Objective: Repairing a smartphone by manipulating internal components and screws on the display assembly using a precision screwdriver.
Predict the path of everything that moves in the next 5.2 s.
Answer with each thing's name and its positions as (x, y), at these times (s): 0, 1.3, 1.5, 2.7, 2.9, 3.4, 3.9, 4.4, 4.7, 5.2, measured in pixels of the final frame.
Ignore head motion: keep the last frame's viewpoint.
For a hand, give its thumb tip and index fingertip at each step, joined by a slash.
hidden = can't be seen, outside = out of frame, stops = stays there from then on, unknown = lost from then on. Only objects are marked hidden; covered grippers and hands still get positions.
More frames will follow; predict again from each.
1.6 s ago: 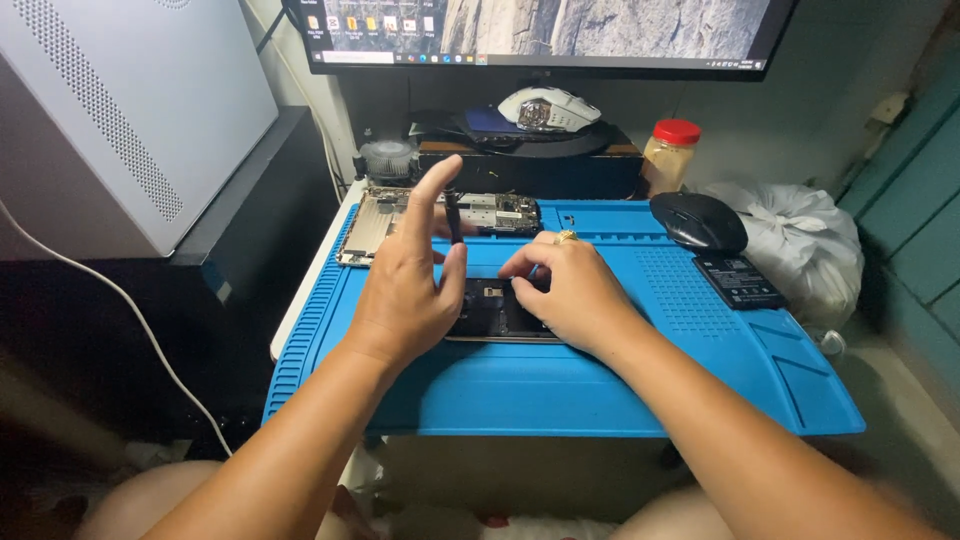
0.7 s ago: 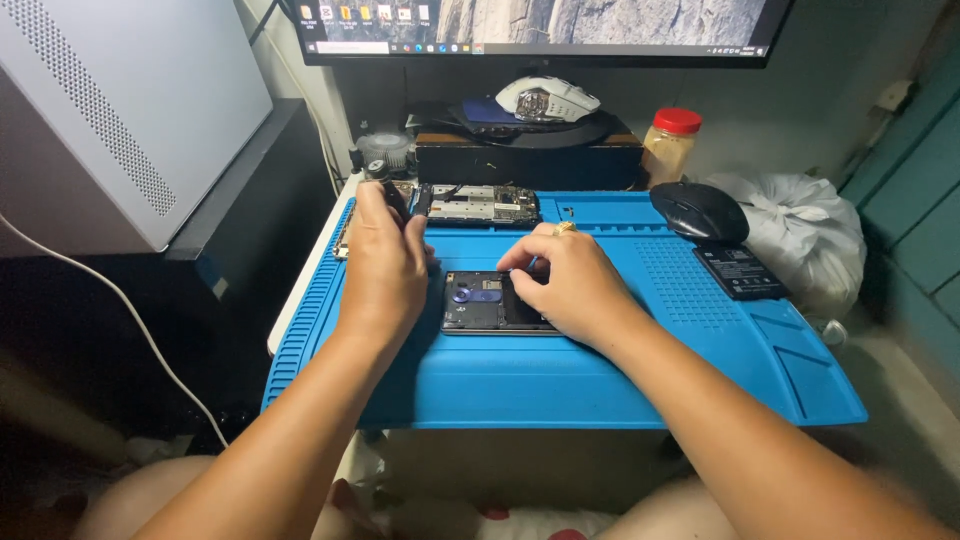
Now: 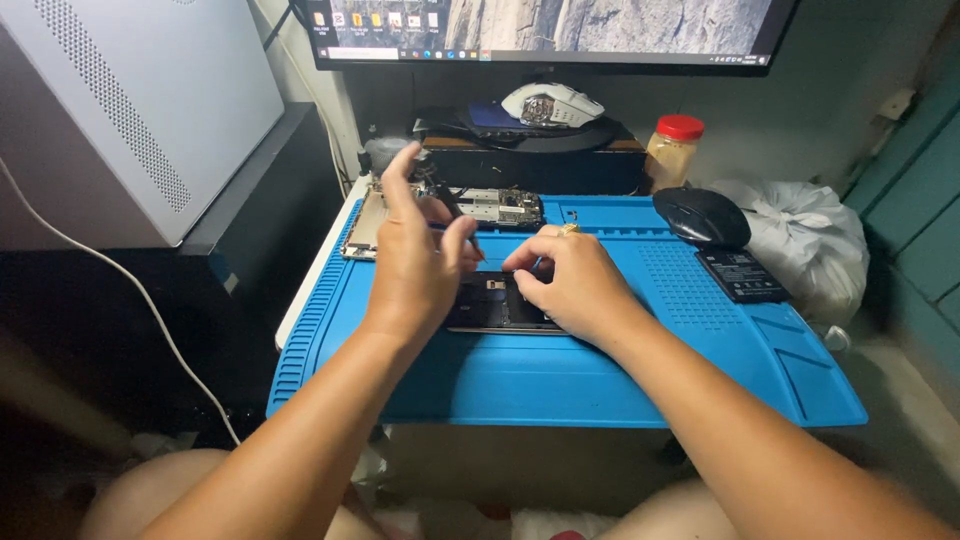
black precision screwdriver: (453, 207) (499, 213) (496, 213) (505, 217) (498, 217) (432, 197) (411, 196) (376, 214) (389, 234) (411, 255)
left hand: (467, 221)/(419, 154) (505, 233)/(505, 152) (494, 236)/(499, 152) (502, 242)/(508, 153) (500, 242)/(499, 151) (439, 221)/(429, 173) (423, 209)/(412, 193) (397, 223)/(373, 200) (410, 248)/(381, 209) (430, 280)/(379, 193)

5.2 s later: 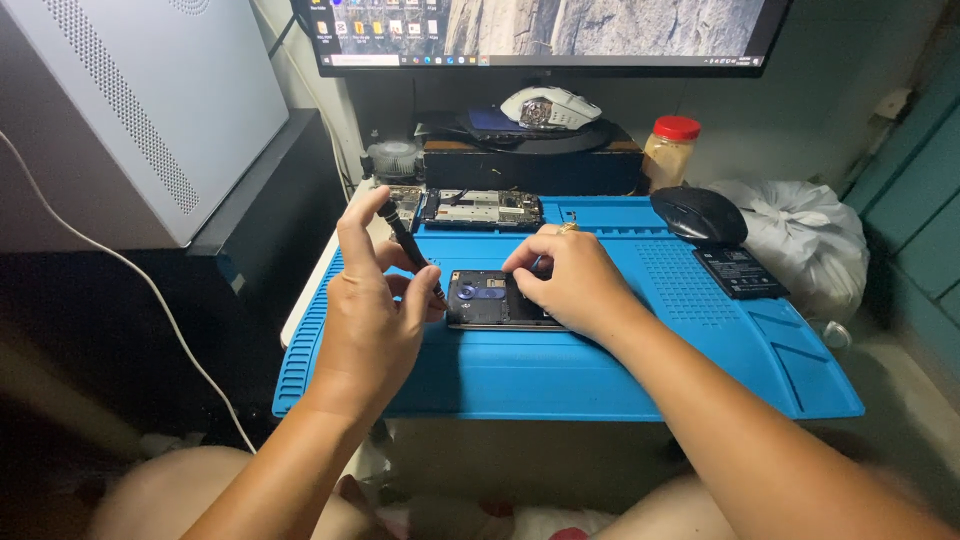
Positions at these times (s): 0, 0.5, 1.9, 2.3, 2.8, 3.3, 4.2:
black precision screwdriver: (413, 251) (423, 252) (450, 248) (449, 245) (447, 248) (442, 251) (400, 204)
left hand: (431, 275)/(382, 191) (430, 279)/(396, 193) (451, 275)/(451, 188) (455, 275)/(455, 188) (458, 284)/(450, 190) (458, 286)/(438, 192) (418, 215)/(405, 204)

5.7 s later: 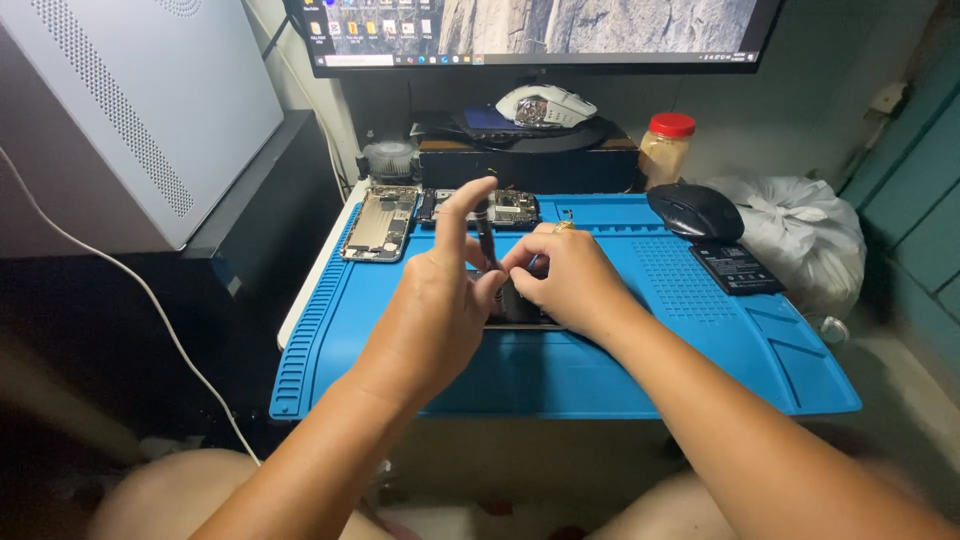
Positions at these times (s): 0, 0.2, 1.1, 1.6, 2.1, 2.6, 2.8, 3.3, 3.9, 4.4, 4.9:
black precision screwdriver: (487, 245) (472, 249) (490, 249) (488, 249) (472, 250) (448, 262) (455, 258) (510, 254) (503, 245) stops
left hand: (496, 277)/(490, 185) (487, 271)/(465, 188) (489, 281)/(495, 194) (485, 281)/(495, 192) (486, 273)/(463, 189) (469, 276)/(417, 207) (475, 274)/(427, 198) (495, 285)/(529, 197) (507, 260)/(522, 190) (512, 267)/(520, 190) (512, 277)/(512, 186)
right hand: (517, 270)/(503, 276) (517, 270)/(502, 273) (516, 270)/(506, 276) (518, 271)/(506, 277) (517, 270)/(502, 273) (517, 271)/(506, 270) (517, 271)/(505, 270) (519, 275)/(524, 281) (516, 272)/(515, 279) stops

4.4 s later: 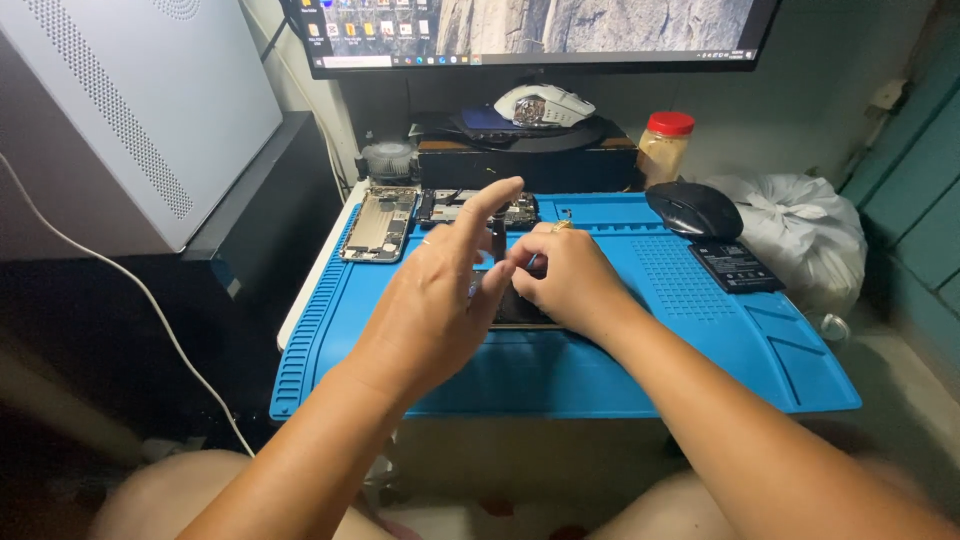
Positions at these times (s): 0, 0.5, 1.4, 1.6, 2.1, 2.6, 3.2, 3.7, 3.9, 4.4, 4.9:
black precision screwdriver: (499, 245) (495, 246) (440, 223) (386, 213) (378, 205) (422, 212) (379, 241) (459, 239) (462, 241) (491, 234) (500, 226)
left hand: (509, 267)/(517, 190) (510, 277)/(509, 187) (459, 251)/(432, 179) (409, 228)/(392, 207) (397, 211)/(379, 206) (439, 228)/(387, 162) (395, 248)/(334, 196) (470, 252)/(433, 179) (473, 255)/(438, 182) (489, 261)/(493, 176) (506, 242)/(520, 175)

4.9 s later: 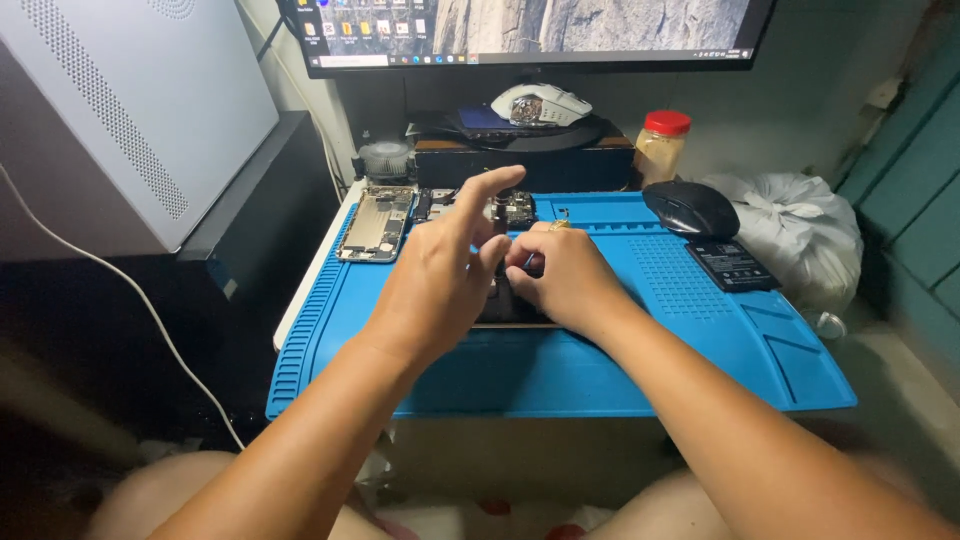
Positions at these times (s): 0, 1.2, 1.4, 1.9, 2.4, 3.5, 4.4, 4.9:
black precision screwdriver: (495, 225) (495, 219) (496, 217) (489, 224) (484, 226) (385, 205) (409, 221) (433, 220)
left hand: (501, 241)/(515, 174) (500, 232)/(510, 168) (499, 234)/(509, 168) (490, 239)/(497, 168) (484, 246)/(485, 165) (402, 206)/(385, 198) (422, 216)/(380, 175) (437, 221)/(407, 170)

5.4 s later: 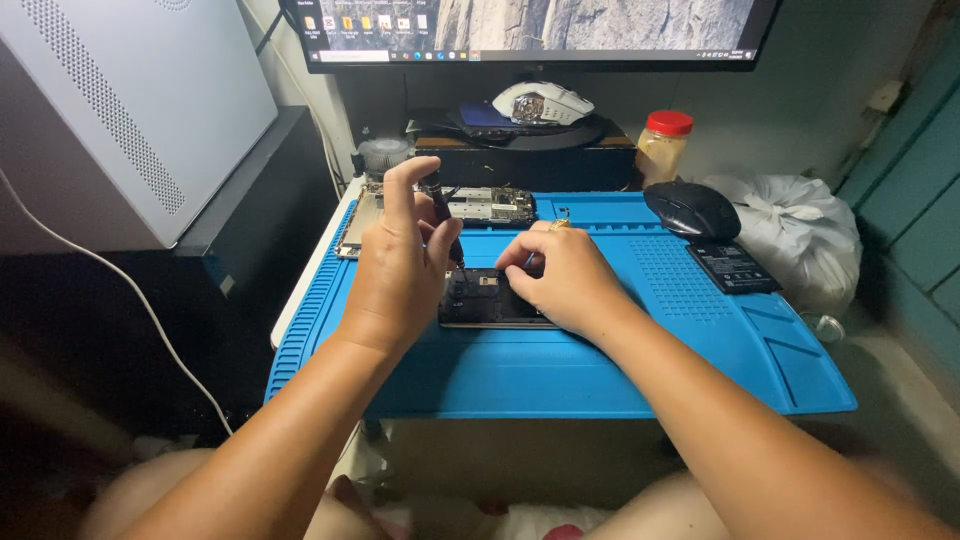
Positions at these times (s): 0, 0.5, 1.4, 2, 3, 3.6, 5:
black precision screwdriver: (444, 216) (462, 218) (466, 214) (474, 212) (468, 208) (448, 202) (457, 203)
left hand: (449, 222)/(433, 166) (461, 226)/(464, 164) (481, 224)/(461, 171) (475, 205)/(469, 164) (470, 205)/(465, 164) (466, 210)/(456, 165) (467, 209)/(465, 165)

